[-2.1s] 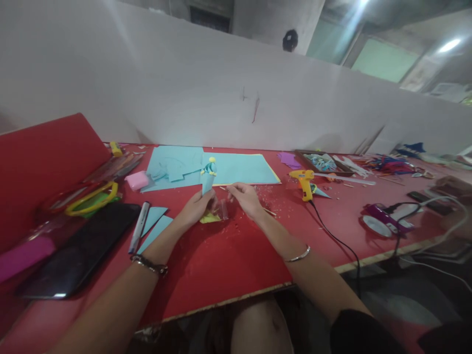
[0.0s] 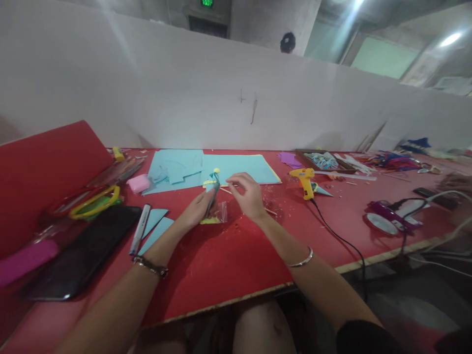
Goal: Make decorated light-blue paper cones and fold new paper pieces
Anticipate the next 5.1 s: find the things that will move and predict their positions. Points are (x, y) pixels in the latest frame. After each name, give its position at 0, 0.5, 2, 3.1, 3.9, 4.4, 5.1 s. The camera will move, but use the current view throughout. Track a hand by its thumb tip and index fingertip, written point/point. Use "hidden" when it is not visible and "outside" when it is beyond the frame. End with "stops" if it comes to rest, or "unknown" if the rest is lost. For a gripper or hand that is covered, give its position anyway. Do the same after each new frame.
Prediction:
decorated light-blue paper cone with yellow ball top: (213, 186) (217, 188) (219, 191) (219, 191) (223, 194) (225, 193) (221, 201)
left hand: (217, 187)/(212, 210) (218, 191)/(214, 212) (219, 193)/(216, 213) (219, 194)/(216, 212) (221, 197)/(217, 216) (226, 198)/(221, 213) (229, 211)/(228, 211)
right hand: (231, 183)/(225, 183) (225, 187)/(218, 187) (221, 187)/(218, 184) (225, 186)/(217, 184) (221, 189)/(215, 190) (219, 192)/(216, 193) (208, 213)/(210, 198)

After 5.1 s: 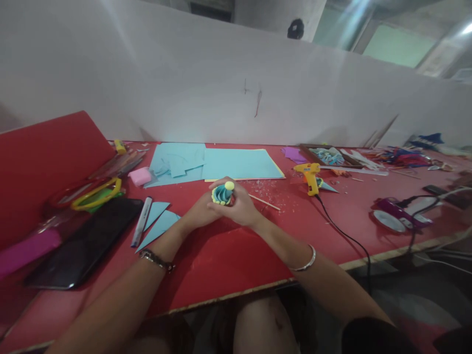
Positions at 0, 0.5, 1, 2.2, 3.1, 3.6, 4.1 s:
decorated light-blue paper cone with yellow ball top: (223, 195) (220, 204) (217, 204) (241, 176) (341, 206) (334, 197) (328, 191)
right hand: (209, 206)/(212, 191) (202, 216)/(205, 196) (203, 218)/(209, 176) (229, 185)/(230, 182) (333, 213)/(331, 210) unknown

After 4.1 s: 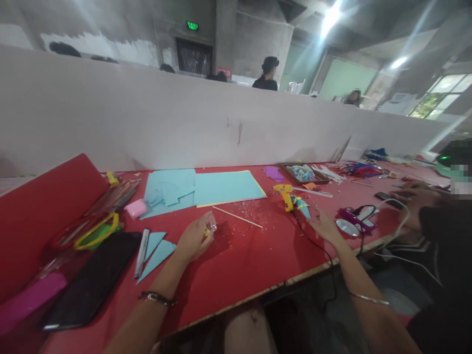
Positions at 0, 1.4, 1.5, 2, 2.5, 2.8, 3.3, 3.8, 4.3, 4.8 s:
small clear plastic bag with yellow decorations: (209, 227) (211, 223) (212, 222) (210, 221) (169, 221) (170, 216) (168, 219) (166, 221) stops
light-blue paper sheet: (227, 186) (227, 186) (227, 186) (227, 186) (227, 186) (227, 186) (227, 186) (229, 187) (200, 170) (245, 267)
left hand: (210, 231)/(213, 214) (212, 230)/(211, 215) (211, 230)/(211, 219) (209, 226)/(206, 218) (171, 221)/(157, 206) (178, 223)/(176, 212) (182, 222)/(182, 215) (184, 222)/(184, 215) (186, 219)/(175, 205) (191, 313)/(204, 278)
right hand: (309, 219)/(313, 208) (219, 220)/(213, 223) (219, 220)/(213, 222) (219, 214)/(215, 216) (220, 214)/(215, 216) (209, 199)/(207, 197) (194, 204)/(202, 195) (204, 200)/(203, 197) (218, 170)/(211, 172) (319, 299)/(300, 298)

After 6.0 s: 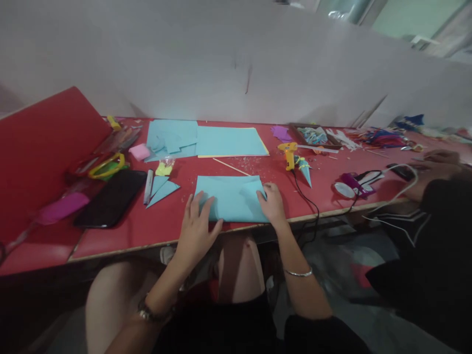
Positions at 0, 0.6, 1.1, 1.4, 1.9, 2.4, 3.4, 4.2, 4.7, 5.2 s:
light-blue paper sheet: (232, 200) (231, 203) (218, 203) (222, 208) (215, 195) (219, 177) (221, 176) (221, 177) stops
left hand: (219, 218)/(213, 199) (212, 223)/(208, 211) (208, 198)/(200, 168) (211, 198)/(201, 205) (198, 194)/(201, 192) (202, 181)/(204, 176) (203, 172)/(205, 162) (197, 164)/(207, 171) stops
right hand: (258, 191)/(258, 192) (257, 191)/(256, 188) (246, 183)/(241, 181) (245, 175)/(237, 171) (236, 187)/(237, 173) (234, 184)/(242, 169) (233, 190)/(241, 167) (235, 186)/(242, 170) (237, 184)/(243, 175) (236, 181)/(242, 172)

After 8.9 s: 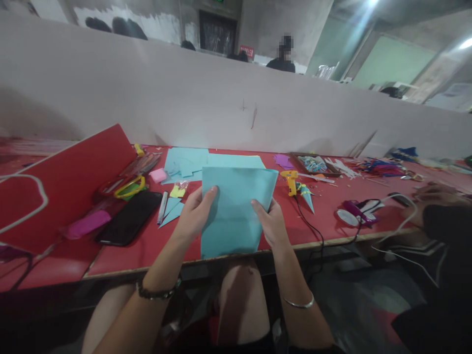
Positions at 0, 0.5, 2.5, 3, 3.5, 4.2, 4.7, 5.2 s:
light-blue paper sheet: (235, 209) (235, 211) (218, 225) (213, 223) (227, 218) (233, 207) (231, 214) (227, 220)
left hand: (216, 186)/(222, 187) (221, 188)/(221, 201) (209, 210)/(213, 205) (231, 238)/(235, 224) (236, 236)/(238, 222) (209, 209)/(197, 191) (204, 210)/(206, 212) (197, 205)/(187, 223)
right hand: (252, 201)/(251, 198) (252, 200)/(251, 198) (244, 208)/(246, 212) (244, 208)/(247, 211) (254, 208)/(257, 210) (267, 200)/(268, 211) (266, 201)/(265, 211) (262, 203)/(265, 213)

